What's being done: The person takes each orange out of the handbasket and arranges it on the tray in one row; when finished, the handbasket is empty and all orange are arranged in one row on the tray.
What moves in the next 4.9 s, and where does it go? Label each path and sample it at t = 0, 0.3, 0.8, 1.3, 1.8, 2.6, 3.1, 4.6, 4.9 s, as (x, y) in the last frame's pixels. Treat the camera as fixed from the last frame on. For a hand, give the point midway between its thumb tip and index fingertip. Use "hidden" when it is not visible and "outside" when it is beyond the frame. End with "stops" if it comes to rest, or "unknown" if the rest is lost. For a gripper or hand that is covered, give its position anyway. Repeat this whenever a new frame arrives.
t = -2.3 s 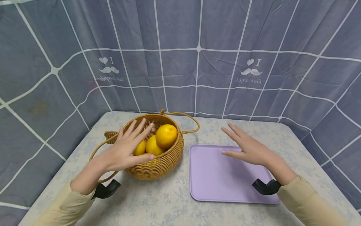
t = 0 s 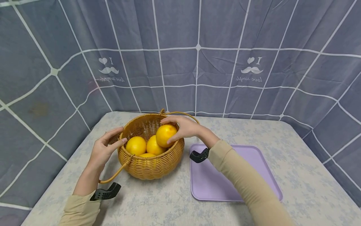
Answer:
orange: (166, 136) (166, 136) (165, 136) (169, 130) (190, 130) (204, 150) (203, 154) (201, 163) (201, 163)
right hand: (162, 133) (162, 134) (161, 132) (169, 123) (192, 124) (206, 144) (206, 148) (201, 159) (199, 161)

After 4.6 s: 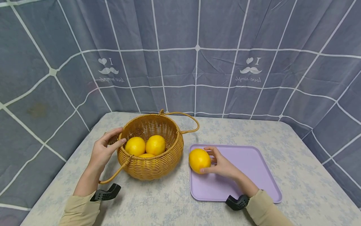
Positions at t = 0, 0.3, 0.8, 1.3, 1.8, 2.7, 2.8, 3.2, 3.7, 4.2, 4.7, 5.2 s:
orange: (200, 161) (199, 161) (198, 160) (192, 169) stops
right hand: (201, 159) (198, 161) (199, 160) (201, 157) (201, 133) (152, 109) (147, 111) (137, 119) (136, 132) (138, 138) (142, 145) (145, 148)

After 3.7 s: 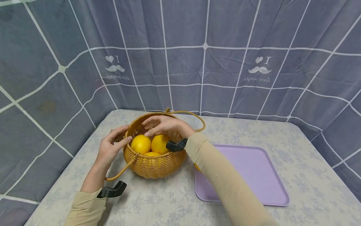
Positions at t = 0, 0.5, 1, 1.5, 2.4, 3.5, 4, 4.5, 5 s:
orange: (161, 144) (161, 144) (161, 144) (159, 146) (159, 142) (150, 134) (165, 122) (192, 121) (221, 130)
right hand: (142, 130) (143, 136) (147, 143) (151, 146) (151, 140) (145, 129) (161, 114) (191, 110) (219, 120)

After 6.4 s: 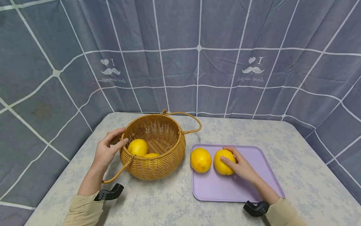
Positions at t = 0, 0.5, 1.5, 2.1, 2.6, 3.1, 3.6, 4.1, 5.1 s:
right hand: (221, 153) (220, 156) (224, 154) (214, 127) (189, 110) (162, 101) (141, 104) (130, 116) (130, 135)

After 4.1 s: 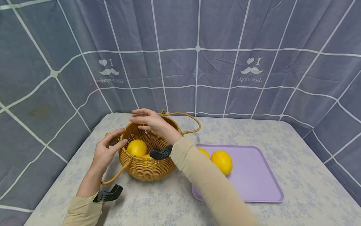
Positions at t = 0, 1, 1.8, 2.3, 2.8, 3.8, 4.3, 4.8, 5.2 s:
orange: (136, 149) (136, 149) (136, 149) (137, 149) (137, 150) (137, 151) (137, 152) (140, 150) (147, 142)
right hand: (129, 116) (129, 135) (129, 142) (130, 143) (133, 147) (132, 152) (134, 153) (134, 149) (143, 140)

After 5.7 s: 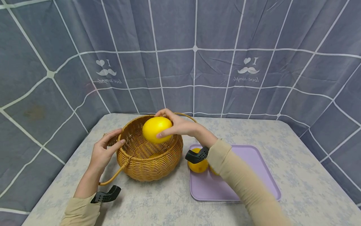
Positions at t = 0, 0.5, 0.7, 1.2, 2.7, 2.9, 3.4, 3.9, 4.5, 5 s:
orange: (157, 130) (189, 126) (207, 125) (235, 140) (241, 164) (240, 164) (240, 162) (241, 162) (241, 162) hidden
right hand: (155, 126) (185, 122) (203, 122) (231, 135) (238, 159) (237, 159) (237, 158) (239, 151) (210, 120) (170, 112)

